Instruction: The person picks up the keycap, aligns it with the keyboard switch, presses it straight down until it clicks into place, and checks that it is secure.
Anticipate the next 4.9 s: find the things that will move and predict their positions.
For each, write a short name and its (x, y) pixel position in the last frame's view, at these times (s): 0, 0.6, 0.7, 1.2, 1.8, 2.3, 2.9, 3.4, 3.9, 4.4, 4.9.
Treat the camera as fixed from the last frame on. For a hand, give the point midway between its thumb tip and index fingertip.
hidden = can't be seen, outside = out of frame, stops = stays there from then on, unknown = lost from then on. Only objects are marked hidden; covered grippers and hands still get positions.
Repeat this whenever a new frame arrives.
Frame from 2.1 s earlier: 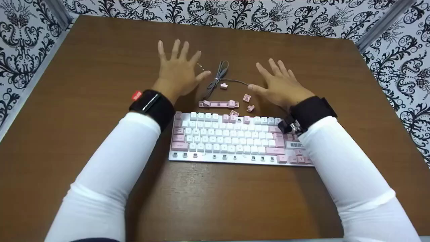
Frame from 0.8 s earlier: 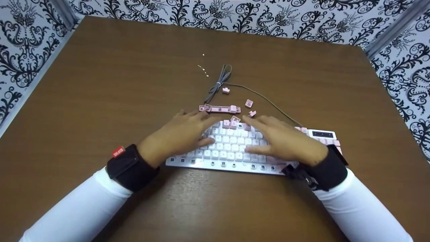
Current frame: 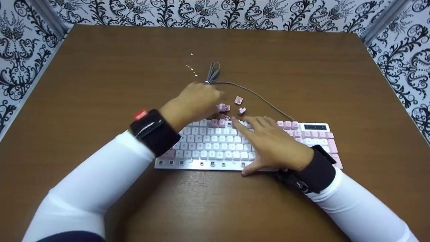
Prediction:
small pink keycap: (222, 107) (226, 110) (226, 109) (226, 109) (230, 111) hidden hidden hidden hidden hidden hidden
left hand: (220, 107) (223, 109) (223, 109) (223, 108) (232, 111) (246, 138) (252, 156) (253, 158) stops
right hand: (239, 148) (249, 147) (248, 147) (248, 147) (248, 146) (253, 146) (261, 147) stops

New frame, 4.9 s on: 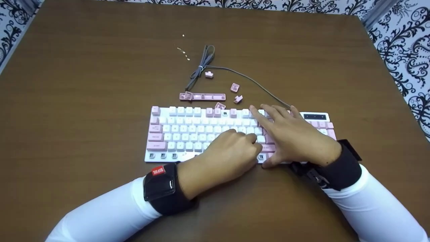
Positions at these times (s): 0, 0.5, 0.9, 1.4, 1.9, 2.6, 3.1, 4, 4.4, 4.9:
small pink keycap: (188, 95) (188, 95) (188, 95) hidden hidden (188, 94) (196, 98) (206, 127) (190, 137) (164, 148)
left hand: (252, 153) (253, 154) (251, 154) (229, 113) (195, 92) (189, 96) (199, 101) (207, 127) (191, 139) (166, 152)

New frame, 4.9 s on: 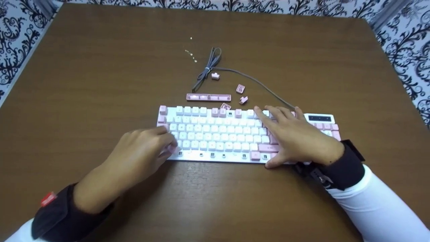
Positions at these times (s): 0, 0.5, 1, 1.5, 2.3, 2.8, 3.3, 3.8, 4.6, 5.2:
left hand: (173, 152) (166, 156) (161, 155) (170, 156) (169, 159) (169, 159) (169, 159) (173, 156) (204, 89) (216, 81)

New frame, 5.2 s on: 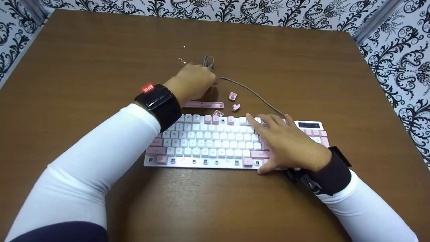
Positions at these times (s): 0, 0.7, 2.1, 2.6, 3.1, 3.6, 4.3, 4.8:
small pink keycap: hidden hidden (206, 89) (191, 100) (158, 127) (152, 143) (149, 159) (150, 159)
left hand: (209, 89) (205, 86) (207, 90) (191, 103) (165, 128) (156, 146) (149, 162) (151, 162)

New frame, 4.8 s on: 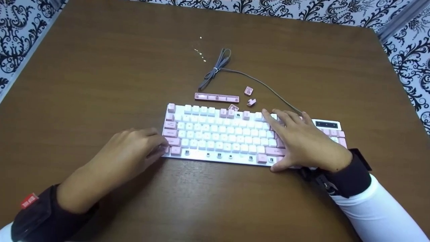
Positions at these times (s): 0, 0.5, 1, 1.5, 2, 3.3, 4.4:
left hand: (166, 153) (166, 153) (166, 155) (162, 155) (166, 156) (181, 144) (255, 103)

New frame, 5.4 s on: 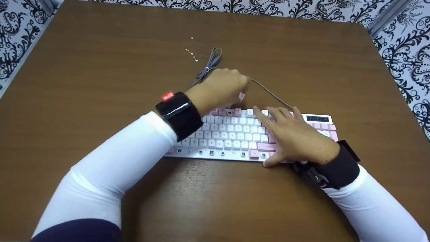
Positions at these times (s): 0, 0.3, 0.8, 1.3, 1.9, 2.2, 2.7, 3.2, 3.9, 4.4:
small pink keycap: (241, 96) (233, 101) (229, 123) (228, 136) hidden hidden hidden hidden hidden hidden
left hand: (243, 97) (234, 101) (233, 125) (230, 137) (228, 141) (228, 139) (243, 147) (242, 150) stops

